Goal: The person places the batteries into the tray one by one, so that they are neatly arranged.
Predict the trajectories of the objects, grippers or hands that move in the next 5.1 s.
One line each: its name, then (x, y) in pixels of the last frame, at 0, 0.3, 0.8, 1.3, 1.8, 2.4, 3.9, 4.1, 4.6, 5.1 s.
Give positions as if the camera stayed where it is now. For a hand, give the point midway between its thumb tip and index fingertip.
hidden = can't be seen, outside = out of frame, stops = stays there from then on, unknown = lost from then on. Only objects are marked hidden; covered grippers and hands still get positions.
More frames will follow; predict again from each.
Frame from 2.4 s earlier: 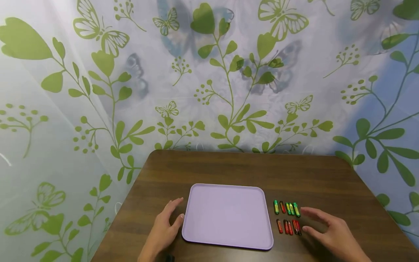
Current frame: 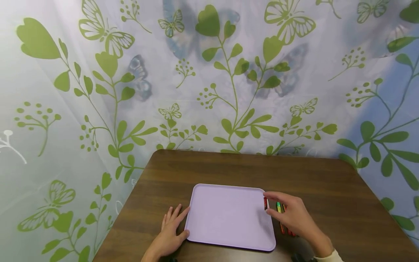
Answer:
red and black battery: (266, 203) (249, 200) (227, 197) (205, 204) (195, 209) stops
right hand: (268, 204) (252, 201) (229, 199) (207, 205) (196, 211) (193, 212) (266, 211) (277, 216) (300, 225) (304, 229)

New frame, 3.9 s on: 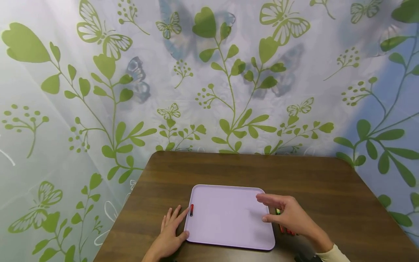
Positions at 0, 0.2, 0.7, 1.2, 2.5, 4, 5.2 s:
red and black battery: (296, 227) (296, 227) (296, 227) (296, 227) (297, 225) (230, 202) (195, 210)
right hand: (263, 209) (273, 213) (297, 222) (301, 226) (299, 226) (232, 202) (195, 210)

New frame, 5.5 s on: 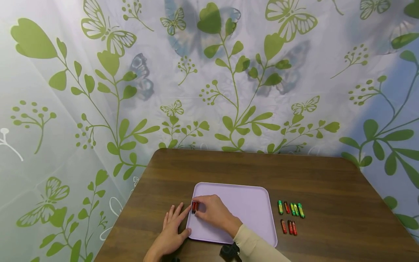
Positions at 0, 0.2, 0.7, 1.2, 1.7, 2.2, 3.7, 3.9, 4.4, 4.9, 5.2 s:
red and black battery: (294, 228) (294, 228) (294, 228) (294, 228) (294, 228) (294, 228) (294, 228) (295, 227) (288, 220) (264, 212) (254, 211)
right hand: (196, 208) (196, 208) (202, 205) (213, 205) (234, 208) (259, 215) (295, 228) (294, 228) (289, 220) (266, 213) (256, 212)

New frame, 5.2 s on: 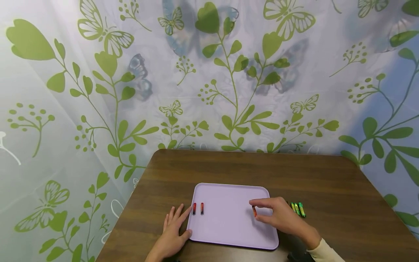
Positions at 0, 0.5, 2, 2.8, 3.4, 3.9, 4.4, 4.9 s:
red and black battery: (255, 211) (233, 207) (200, 209) stops
right hand: (256, 212) (235, 208) (199, 210) (197, 210) (211, 207) (226, 208) (248, 215) (274, 222)

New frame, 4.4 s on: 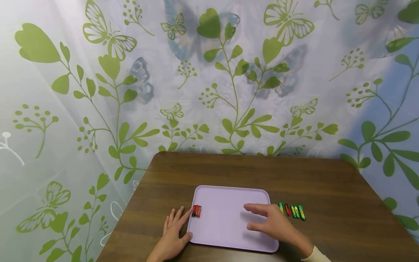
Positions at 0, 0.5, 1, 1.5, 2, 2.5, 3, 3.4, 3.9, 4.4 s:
red and black battery: (293, 229) (294, 229) (295, 229) (304, 231) (306, 231) (277, 216) (248, 206) (229, 208) (211, 210) (203, 211)
right hand: (249, 218) (275, 225) (292, 228) (303, 233) (304, 232) (277, 216) (249, 207) (229, 209) (211, 210) (202, 212)

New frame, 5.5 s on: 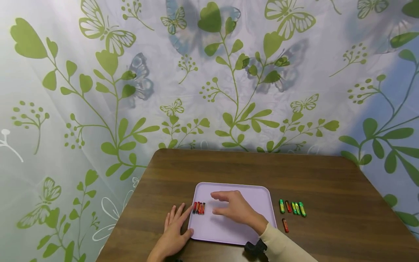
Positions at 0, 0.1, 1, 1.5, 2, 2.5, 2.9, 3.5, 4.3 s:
red and black battery: (285, 225) (285, 225) (285, 225) (285, 225) (285, 225) (286, 223) (279, 217) (250, 203) (217, 204)
right hand: (215, 204) (218, 205) (263, 215) (284, 221) (288, 223) (287, 223) (281, 216) (251, 204) (218, 205)

